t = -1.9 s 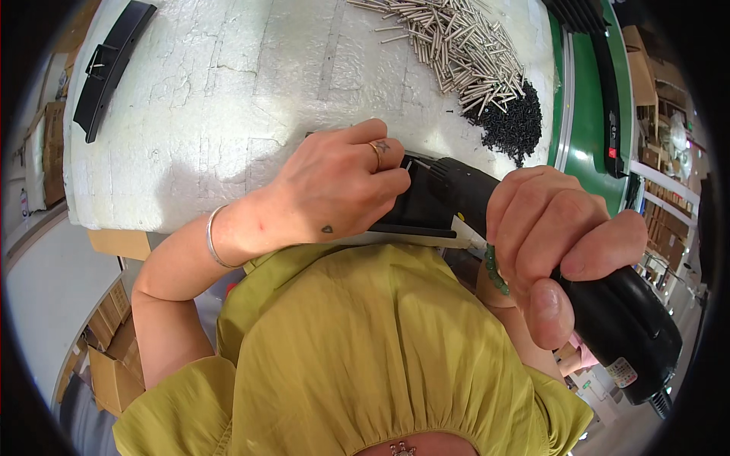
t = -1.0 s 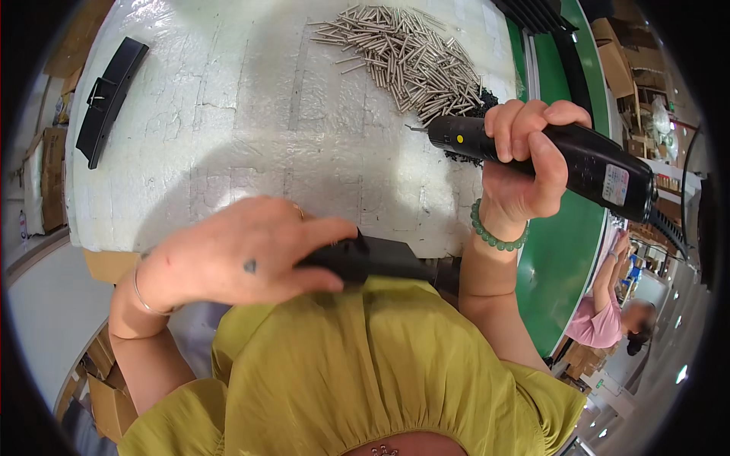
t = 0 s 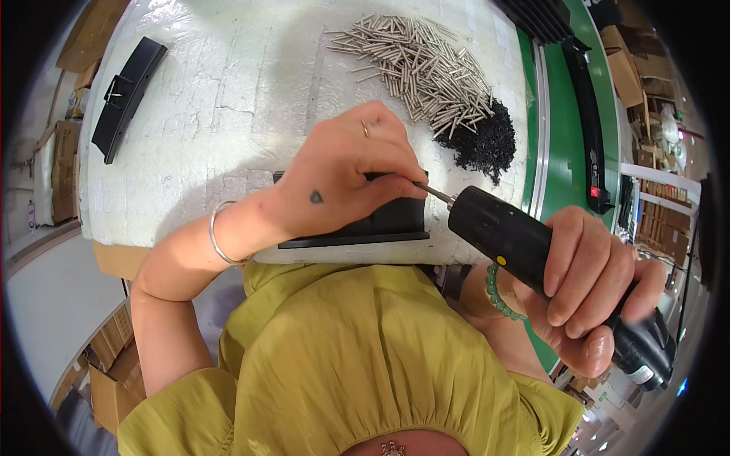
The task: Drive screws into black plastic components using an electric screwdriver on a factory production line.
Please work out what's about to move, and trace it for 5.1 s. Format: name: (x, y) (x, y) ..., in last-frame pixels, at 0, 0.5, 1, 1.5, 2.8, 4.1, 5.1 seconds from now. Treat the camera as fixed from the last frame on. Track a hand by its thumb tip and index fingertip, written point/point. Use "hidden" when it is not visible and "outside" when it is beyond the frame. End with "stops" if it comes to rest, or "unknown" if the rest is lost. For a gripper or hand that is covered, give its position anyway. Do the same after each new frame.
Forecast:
black electric screwdriver: (559, 268) (559, 245) (554, 237) (482, 242) (472, 233) (578, 204) (578, 237)
black plastic panel: (359, 222) (359, 222) (359, 222) (359, 222) (343, 211) (370, 217) (370, 217)
silver metal pin: hidden hidden (340, 105) (342, 176) hidden (360, 202) (360, 202)
left hand: (407, 194)/(417, 182) (365, 78)/(362, 72) (336, 116)/(334, 110) (329, 189)/(335, 179) (331, 220)/(340, 211) (435, 160)/(449, 147) (446, 174)/(455, 162)
right hand: (588, 350)/(626, 318) (581, 288)/(615, 258) (578, 284)/(613, 252) (485, 295)/(543, 240) (398, 262)/(458, 203) (581, 202)/(600, 173) (601, 276)/(626, 253)

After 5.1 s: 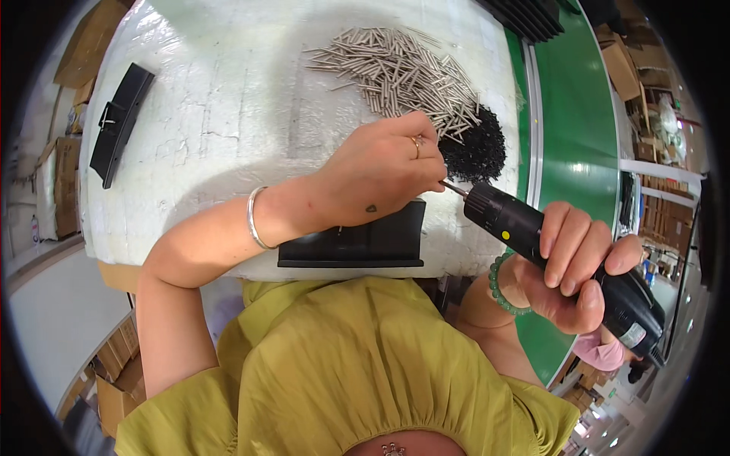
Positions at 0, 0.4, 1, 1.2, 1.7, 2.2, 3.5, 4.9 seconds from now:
black electric screwdriver: (561, 253) (552, 242) (492, 269) (484, 266) (471, 261) (439, 266) (549, 191) (566, 161)
black plastic panel: (352, 237) (352, 237) (352, 237) (352, 237) (352, 237) (350, 239) (109, 106) (111, 122)
left hand: (430, 188)/(437, 176) (338, 86)/(337, 82) (340, 219)/(346, 212) (340, 216)/(346, 208) (343, 214)/(346, 211) (347, 219)/(354, 215) (118, 118)/(96, 94) outside
right hand: (586, 294)/(614, 269) (574, 271)/(601, 236) (511, 316)/(554, 278) (496, 310)/(539, 271) (472, 307)/(519, 262) (420, 315)/(478, 280) (573, 186)/(580, 157) (549, 189)/(541, 144)

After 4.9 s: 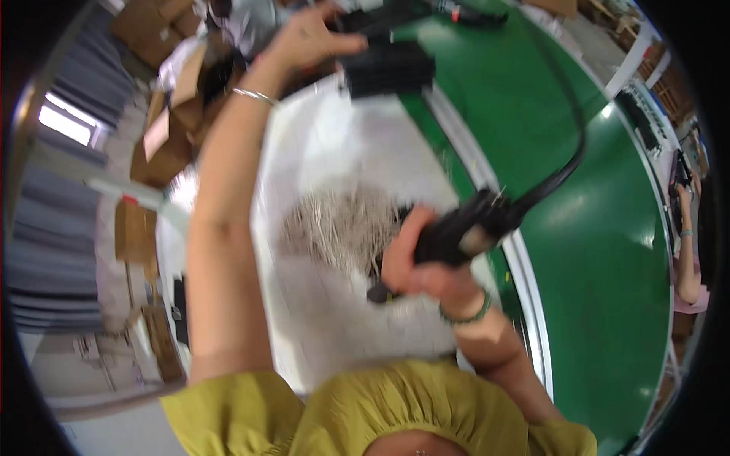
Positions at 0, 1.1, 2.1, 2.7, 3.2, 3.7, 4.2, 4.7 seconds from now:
black electric screwdriver: (445, 242) (422, 348) (380, 396) (387, 375) (330, 378) (313, 382) (301, 379) (281, 384)
black plastic panel: (376, 48) (342, 349) (332, 352) stops
left hand: (360, 51)/(345, 29) (358, 339)/(354, 308) (363, 328)/(363, 320) (274, 238)/(272, 235) (311, 336)/(309, 331) (319, 342)/(314, 338) (321, 343)/(316, 341) (327, 348)/(322, 348)
right hand: (422, 290)/(407, 249) (452, 370)/(452, 338) (388, 439)/(399, 429) (397, 400)/(404, 379) (339, 410)/(332, 389) (322, 408)/(308, 387) (308, 399)/(295, 378) (289, 400)/(276, 385)

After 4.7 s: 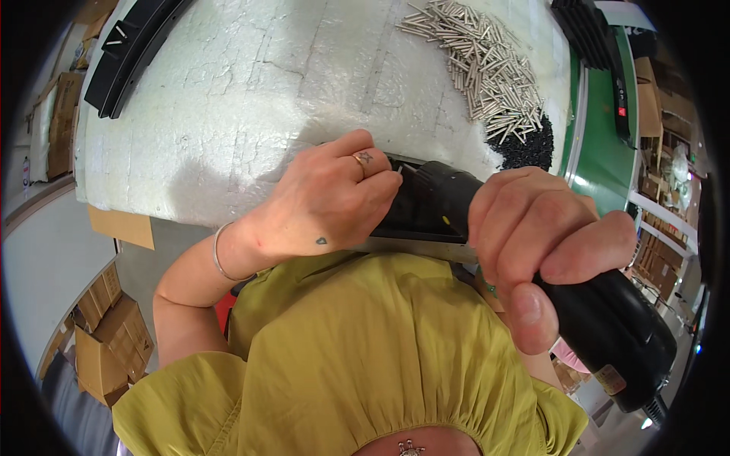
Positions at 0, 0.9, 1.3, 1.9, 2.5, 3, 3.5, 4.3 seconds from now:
black electric screwdriver: (547, 264) (606, 230) (603, 254) (603, 277) (599, 273) (601, 269) (594, 276) (571, 276)
black plastic panel: (399, 205) (442, 209) (432, 214) stops
silver metal pin: (399, 170) (434, 200) (431, 203) (431, 203) (431, 203) (431, 203) (431, 203) hidden
silver metal pin: hidden hidden hidden hidden hidden (406, 20) (414, 42) (437, 183)
left hand: (383, 188)/(386, 186) (406, 223)/(441, 175) (470, 173)/(494, 162) (481, 182)/(496, 177) (418, 27)/(420, 18) (402, 23)/(402, 18) (400, 39)/(401, 32) (414, 188)/(425, 184)
right hand: (505, 298)/(569, 270) (608, 224)/(628, 204) (620, 270)/(642, 246) (611, 323)/(637, 304) (606, 299)/(638, 278) (604, 296)/(638, 275) (600, 305)/(630, 286) (566, 312)/(606, 290)

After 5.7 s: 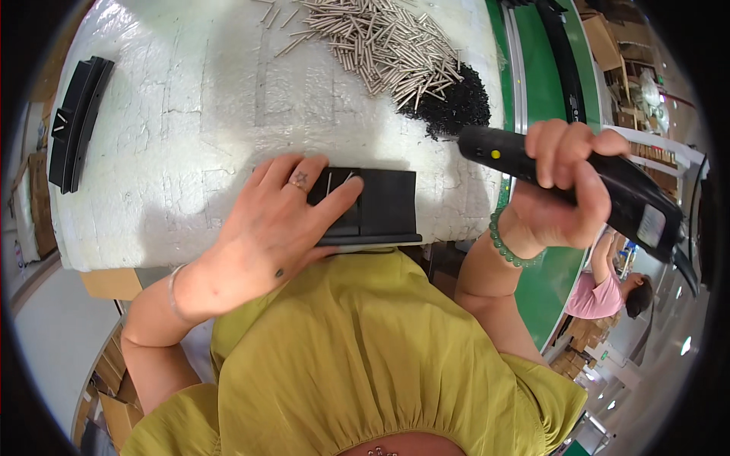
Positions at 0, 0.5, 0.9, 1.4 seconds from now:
black electric screwdriver: (570, 177) (557, 164) (555, 164) (585, 207)
black plastic panel: (348, 206) (325, 174) (322, 183) (317, 192)
left hand: (320, 247)/(343, 176) (298, 146)/(313, 129) (371, 128)/(383, 107) (429, 142)/(437, 131)
right hand: (583, 173)/(603, 130) (554, 153)/(572, 122) (557, 155)/(573, 128) (609, 233)/(632, 204)

